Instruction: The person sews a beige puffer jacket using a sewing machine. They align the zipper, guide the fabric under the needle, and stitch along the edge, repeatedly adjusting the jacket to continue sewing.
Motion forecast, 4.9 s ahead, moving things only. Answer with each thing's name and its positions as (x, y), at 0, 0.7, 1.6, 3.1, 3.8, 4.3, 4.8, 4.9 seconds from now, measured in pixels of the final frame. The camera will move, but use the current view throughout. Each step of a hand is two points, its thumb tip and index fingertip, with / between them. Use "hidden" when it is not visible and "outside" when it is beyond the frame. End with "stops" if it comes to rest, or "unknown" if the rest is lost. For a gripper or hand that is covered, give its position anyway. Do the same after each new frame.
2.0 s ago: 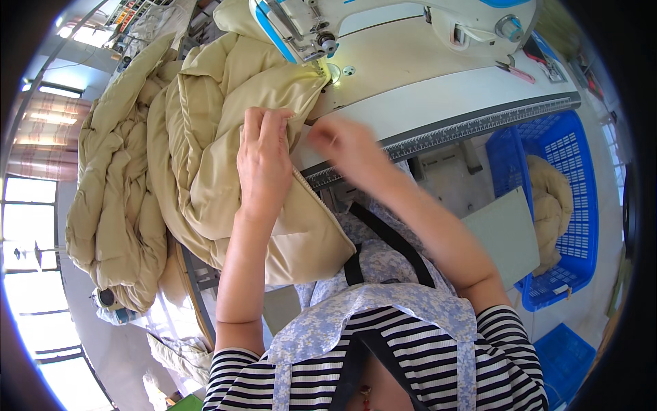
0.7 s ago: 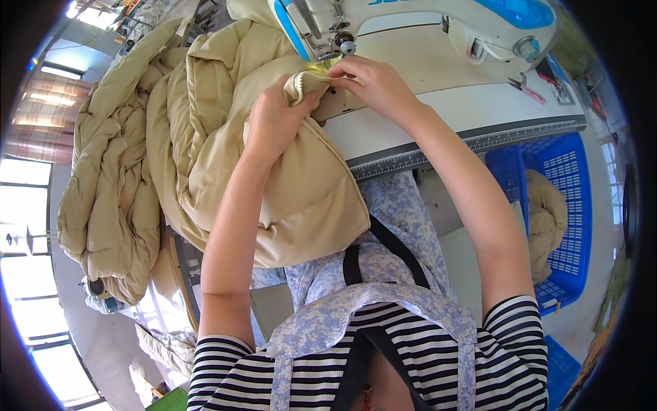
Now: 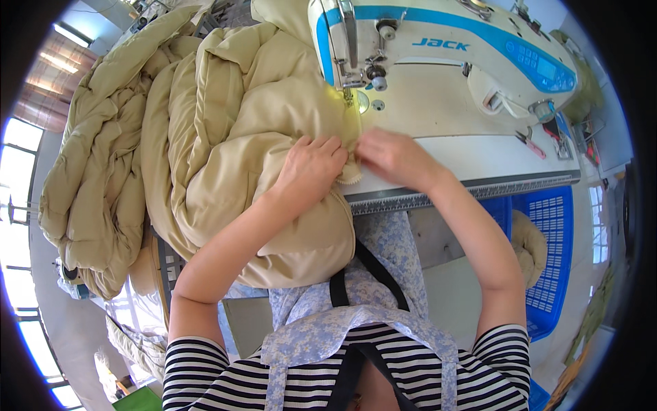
beige puffer jacket: (251, 149) (255, 139) (256, 129) (259, 149) (254, 164) (259, 155) stops
left hand: (326, 175)/(337, 162) (336, 153)/(342, 131) (338, 139)/(350, 119) (330, 209)/(349, 182) (332, 194)/(341, 180) (329, 172)/(326, 164) (314, 129)/(319, 135) (313, 123)/(318, 129)
right hand: (366, 164)/(360, 156) (369, 182)/(366, 175) (369, 160)/(368, 153) (349, 252)/(349, 251) (352, 255)/(358, 258) (344, 180)/(345, 164) (307, 179)/(305, 168) (302, 181)/(298, 167)

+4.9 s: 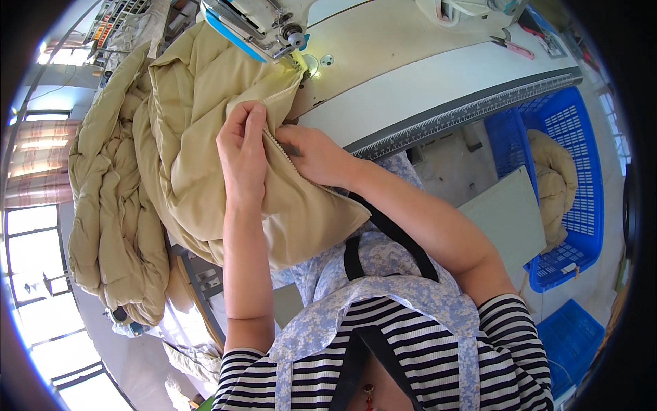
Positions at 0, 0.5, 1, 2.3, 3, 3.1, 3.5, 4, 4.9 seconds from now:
beige puffer jacket: (224, 149) (237, 147) (229, 141) (225, 127) (225, 131) (225, 134) (227, 134) (226, 137) (221, 133)
left hand: (256, 105)/(267, 108) (320, 152)/(319, 141) (314, 109)/(314, 100) (296, 105)/(300, 84) (289, 92)/(292, 79) (286, 88)/(289, 73) (344, 167)/(319, 122) (335, 166)/(312, 126) (314, 127)/(304, 109)
right hand: (277, 162)/(269, 149) (313, 219)/(295, 198) (345, 154)/(340, 148) (343, 134)/(335, 127) (333, 114)/(327, 108) (337, 120)/(327, 113) (346, 141)/(340, 132) (332, 141)/(322, 133) (325, 122)/(318, 111)

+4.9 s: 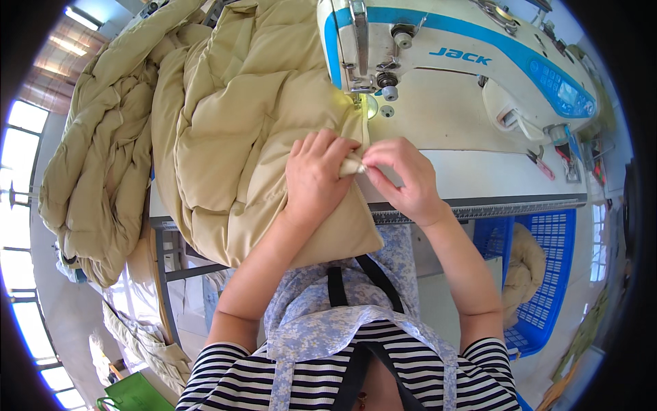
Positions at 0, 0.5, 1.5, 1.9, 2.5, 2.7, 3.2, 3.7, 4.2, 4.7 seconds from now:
beige puffer jacket: (262, 134) (269, 134) (266, 126) (265, 122) (266, 120) (269, 119) (266, 131) (269, 137) (269, 120) (272, 126)
left hand: (351, 167)/(350, 147) (326, 115)/(323, 115) (344, 180)/(339, 163) (342, 140)/(347, 126) (348, 138)/(354, 118) (349, 131)/(354, 112) (343, 120)/(345, 116) (342, 113)/(345, 107) (256, 17)/(242, 4) (227, 106)/(220, 97)
right hand: (368, 171)/(369, 161) (314, 191)/(304, 169) (372, 176)/(369, 169) (373, 188)/(365, 178) (378, 180)/(373, 173) (377, 172)/(374, 166) (374, 160)/(373, 153) (375, 152)/(368, 145) (379, 154)/(372, 147) (384, 152)/(378, 146)

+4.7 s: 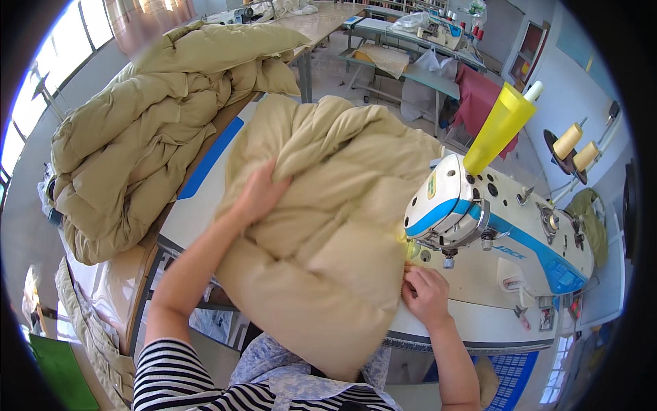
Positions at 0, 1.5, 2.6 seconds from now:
beige puffer jacket: (323, 221) (242, 255) (288, 222)
left hand: (289, 176)/(284, 161) (191, 168)/(197, 152) (287, 259)/(288, 232)
right hand: (406, 281)/(404, 277) (407, 278)/(405, 268) (340, 356)/(332, 354)

